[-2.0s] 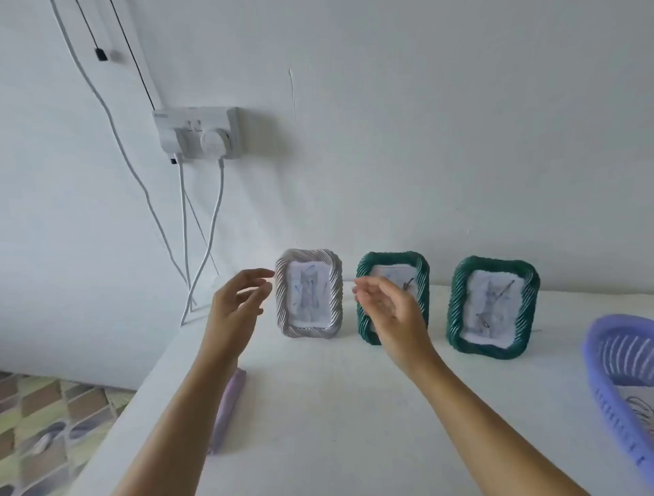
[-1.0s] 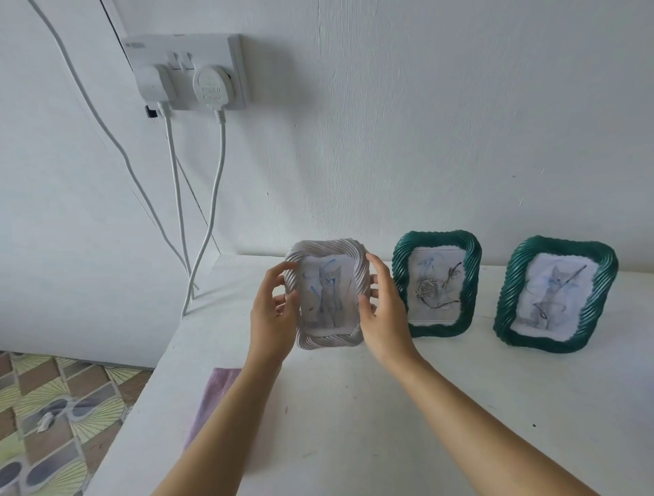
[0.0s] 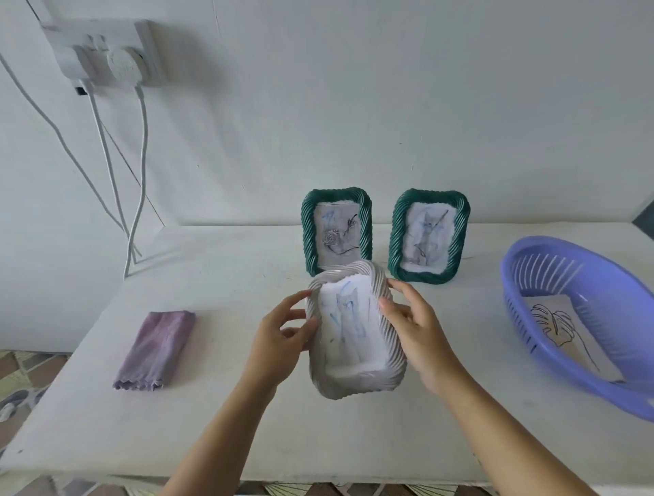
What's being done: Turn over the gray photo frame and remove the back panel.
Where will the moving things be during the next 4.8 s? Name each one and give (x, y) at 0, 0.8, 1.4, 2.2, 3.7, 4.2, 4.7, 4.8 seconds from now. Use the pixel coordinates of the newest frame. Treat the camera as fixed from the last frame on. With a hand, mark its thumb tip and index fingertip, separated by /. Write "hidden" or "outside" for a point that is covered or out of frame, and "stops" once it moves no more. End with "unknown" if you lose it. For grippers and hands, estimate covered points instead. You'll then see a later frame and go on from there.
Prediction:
gray photo frame: (354, 329) (325, 327) (332, 343) (349, 350) stops
brown cardboard back panel: hidden (331, 328) (333, 345) (349, 351) stops
left hand: (316, 317)/(314, 293) (351, 319)/(330, 279) (308, 345)/(315, 330) (321, 340)/(321, 318) (321, 295)/(320, 301) (320, 385)/(322, 369) (323, 399)/(322, 386) (323, 400)/(323, 386)
right hand: (377, 295)/(378, 281) (344, 280)/(324, 293) (336, 345)/(331, 326) (374, 318)/(369, 310) (370, 304)/(369, 297) (375, 382)/(376, 374) (377, 403)/(380, 387) (377, 403)/(380, 387)

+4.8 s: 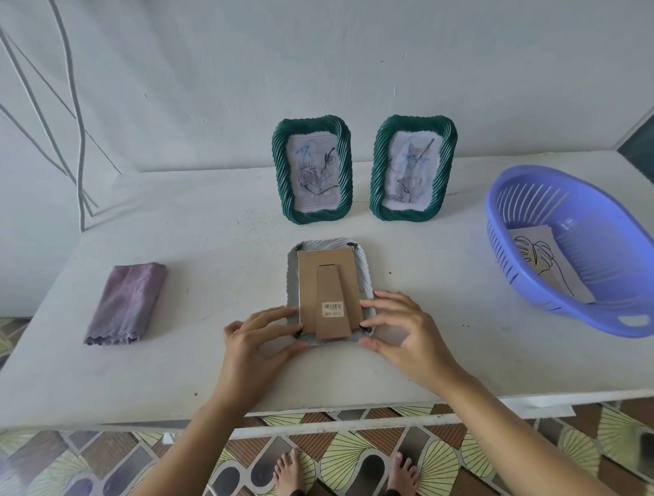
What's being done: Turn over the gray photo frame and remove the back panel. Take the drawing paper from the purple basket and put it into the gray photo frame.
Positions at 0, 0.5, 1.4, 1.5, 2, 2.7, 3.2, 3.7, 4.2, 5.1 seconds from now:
brown cardboard back panel: (329, 292) (329, 292) (329, 292) (329, 292) (332, 290) (272, 249) (230, 294) (232, 294) (227, 296) (227, 296)
left hand: (305, 340)/(304, 327) (306, 341)/(307, 340) (326, 292)/(319, 287) (334, 293)/(318, 284) (359, 301)/(319, 271) (276, 257)/(262, 228) (238, 299)/(230, 274) (248, 300)/(233, 276) (321, 264)/(318, 236) (319, 271)/(313, 244)
right hand: (359, 338)/(362, 324) (361, 337)/(359, 329) (353, 283)/(356, 271) (357, 282)/(359, 272) (367, 286)/(362, 273) (366, 280)/(360, 265) (354, 281)/(353, 270) (353, 280)/(352, 269) (342, 265)/(346, 246) (340, 267)/(341, 243)

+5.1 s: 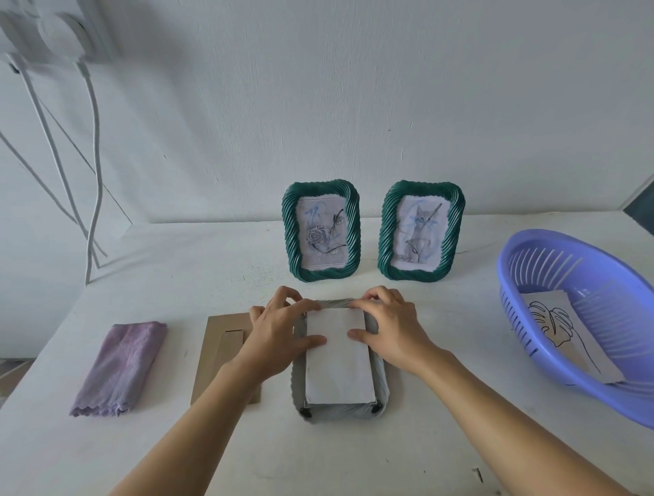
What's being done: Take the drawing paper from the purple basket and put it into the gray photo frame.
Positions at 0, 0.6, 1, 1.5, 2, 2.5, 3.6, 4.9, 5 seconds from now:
white paper with faint sketch: (338, 355) (339, 354) (352, 339) (412, 328) (494, 352) (524, 368) (514, 365) stops
purple plastic basket: (586, 322) (586, 322) (586, 322) (586, 322) (600, 321) (622, 322) (605, 333) (587, 333) (587, 333)
left hand: (325, 336)/(319, 306) (317, 336)/(322, 306) (321, 317)/(325, 290) (391, 309)/(403, 293) (447, 327)/(456, 315) (493, 359)/(486, 337) (496, 361)/(481, 325) (507, 283)/(512, 257) (503, 283)/(511, 257)
right hand: (347, 331)/(349, 304) (350, 329)/(355, 313) (372, 304)/(377, 291) (489, 300)/(494, 281) (541, 337)/(527, 301) (563, 325)/(553, 288) (527, 353)/(515, 315) (566, 340)/(583, 319) (568, 341)/(584, 320)

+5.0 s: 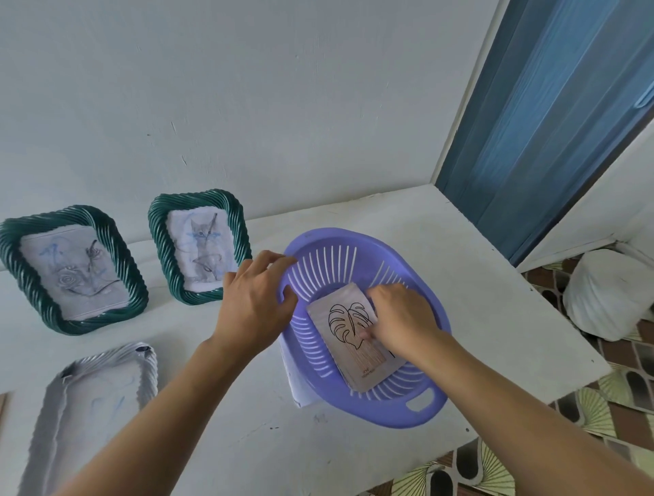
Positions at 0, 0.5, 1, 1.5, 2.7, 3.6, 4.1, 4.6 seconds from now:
monstera leaf drawing paper: (357, 337) (355, 338) (317, 310) (121, 410) outside outside outside outside
left hand: (285, 290)/(291, 260) (282, 291)/(292, 265) (293, 301)/(307, 284) (160, 354)/(169, 317) (47, 441)/(55, 405) (42, 449)/(72, 411) (41, 446)/(75, 407) (44, 444)/(76, 408)
right hand: (358, 331)/(372, 305) (370, 307)/(371, 309) (333, 280)/(338, 283) (197, 345)/(181, 338) (111, 417)/(117, 385) (100, 433)/(124, 391) (104, 427)/(128, 384) (113, 444)/(128, 393)

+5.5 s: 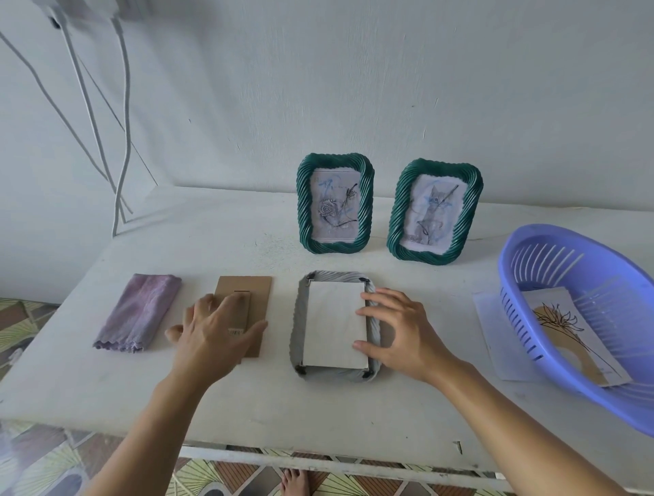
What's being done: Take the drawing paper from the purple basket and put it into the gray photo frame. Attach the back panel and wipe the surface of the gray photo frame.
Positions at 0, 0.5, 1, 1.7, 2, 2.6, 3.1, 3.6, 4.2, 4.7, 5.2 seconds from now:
brown cardboard back panel: (239, 316) (239, 311) (264, 301) (320, 319) (320, 320) (316, 325) (326, 324) (334, 322) stops
left hand: (264, 318)/(242, 295) (259, 331)/(244, 299) (280, 313)/(271, 281) (344, 345)/(333, 328) (341, 332)/(332, 333) (314, 370)/(312, 317) (332, 369)/(320, 318) (347, 369)/(325, 320) (342, 377)/(324, 320) (335, 369)/(326, 325) (335, 369)/(332, 332)

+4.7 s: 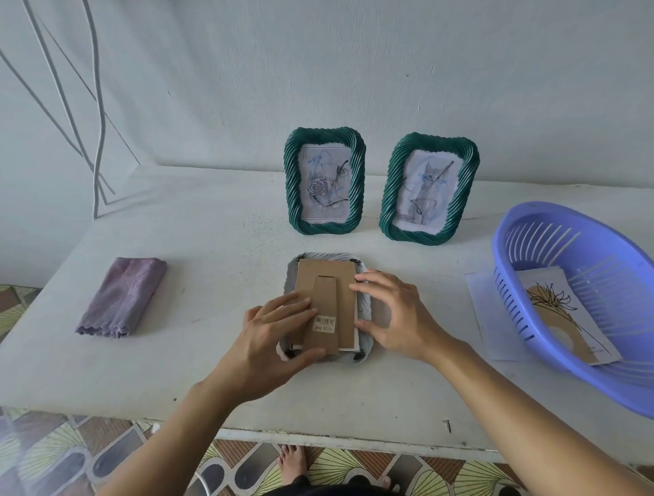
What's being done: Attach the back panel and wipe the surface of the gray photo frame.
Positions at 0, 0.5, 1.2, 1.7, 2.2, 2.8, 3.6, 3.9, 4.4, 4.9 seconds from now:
left hand: (324, 352)/(315, 308) (324, 352)/(322, 315) (316, 321)/(316, 293) (327, 326)/(322, 299) (325, 333)/(322, 306) (319, 331)/(318, 305) (320, 326)/(319, 300) (329, 342)/(324, 300) (306, 319)/(308, 295) (301, 281)/(303, 282)
right hand: (355, 320)/(351, 283) (355, 320)/(351, 283) (357, 319)/(355, 275) (361, 318)/(354, 278) (361, 320)/(353, 278) (358, 324)/(351, 282) (356, 321)/(351, 281) (348, 313)/(352, 280) (349, 315)/(353, 281) (346, 287)/(352, 288)

